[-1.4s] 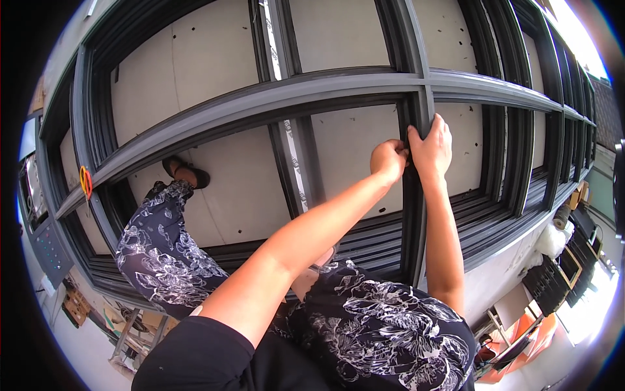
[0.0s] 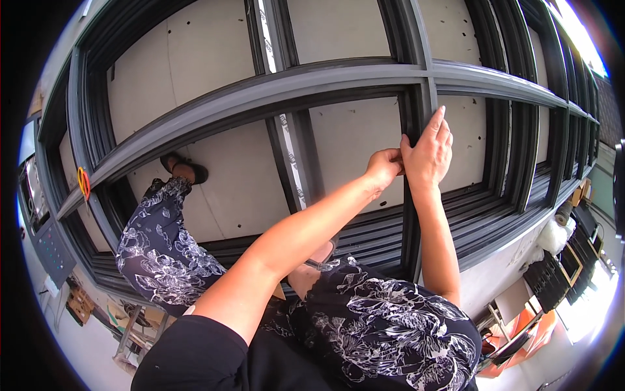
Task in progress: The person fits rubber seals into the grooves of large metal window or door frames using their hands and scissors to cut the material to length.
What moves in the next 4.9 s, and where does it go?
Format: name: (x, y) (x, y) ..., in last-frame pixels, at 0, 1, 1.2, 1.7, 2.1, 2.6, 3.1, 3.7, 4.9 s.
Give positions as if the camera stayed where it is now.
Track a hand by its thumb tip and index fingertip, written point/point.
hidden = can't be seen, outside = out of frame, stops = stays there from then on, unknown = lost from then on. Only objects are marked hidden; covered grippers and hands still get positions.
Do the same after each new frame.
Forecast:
black rubber seal strip: (408, 176) (413, 179) (413, 179) (410, 184) (408, 185) (410, 187) (411, 185) (412, 183) (412, 189)
left hand: (404, 161)/(411, 156) (402, 175)/(411, 161) (404, 175)/(411, 160) (405, 184)/(412, 163) (399, 186)/(409, 170) (178, 79)/(183, 71) (170, 75)/(171, 73) (174, 77)/(174, 77) (173, 77)/(173, 80)
right hand: (408, 136)/(445, 111) (412, 101)/(443, 81) (410, 99)/(442, 81) (411, 159)/(448, 137) (416, 149)/(446, 121) (419, 140)/(447, 117) (421, 157)/(449, 137) (422, 176)/(449, 155) (423, 163)/(441, 153)

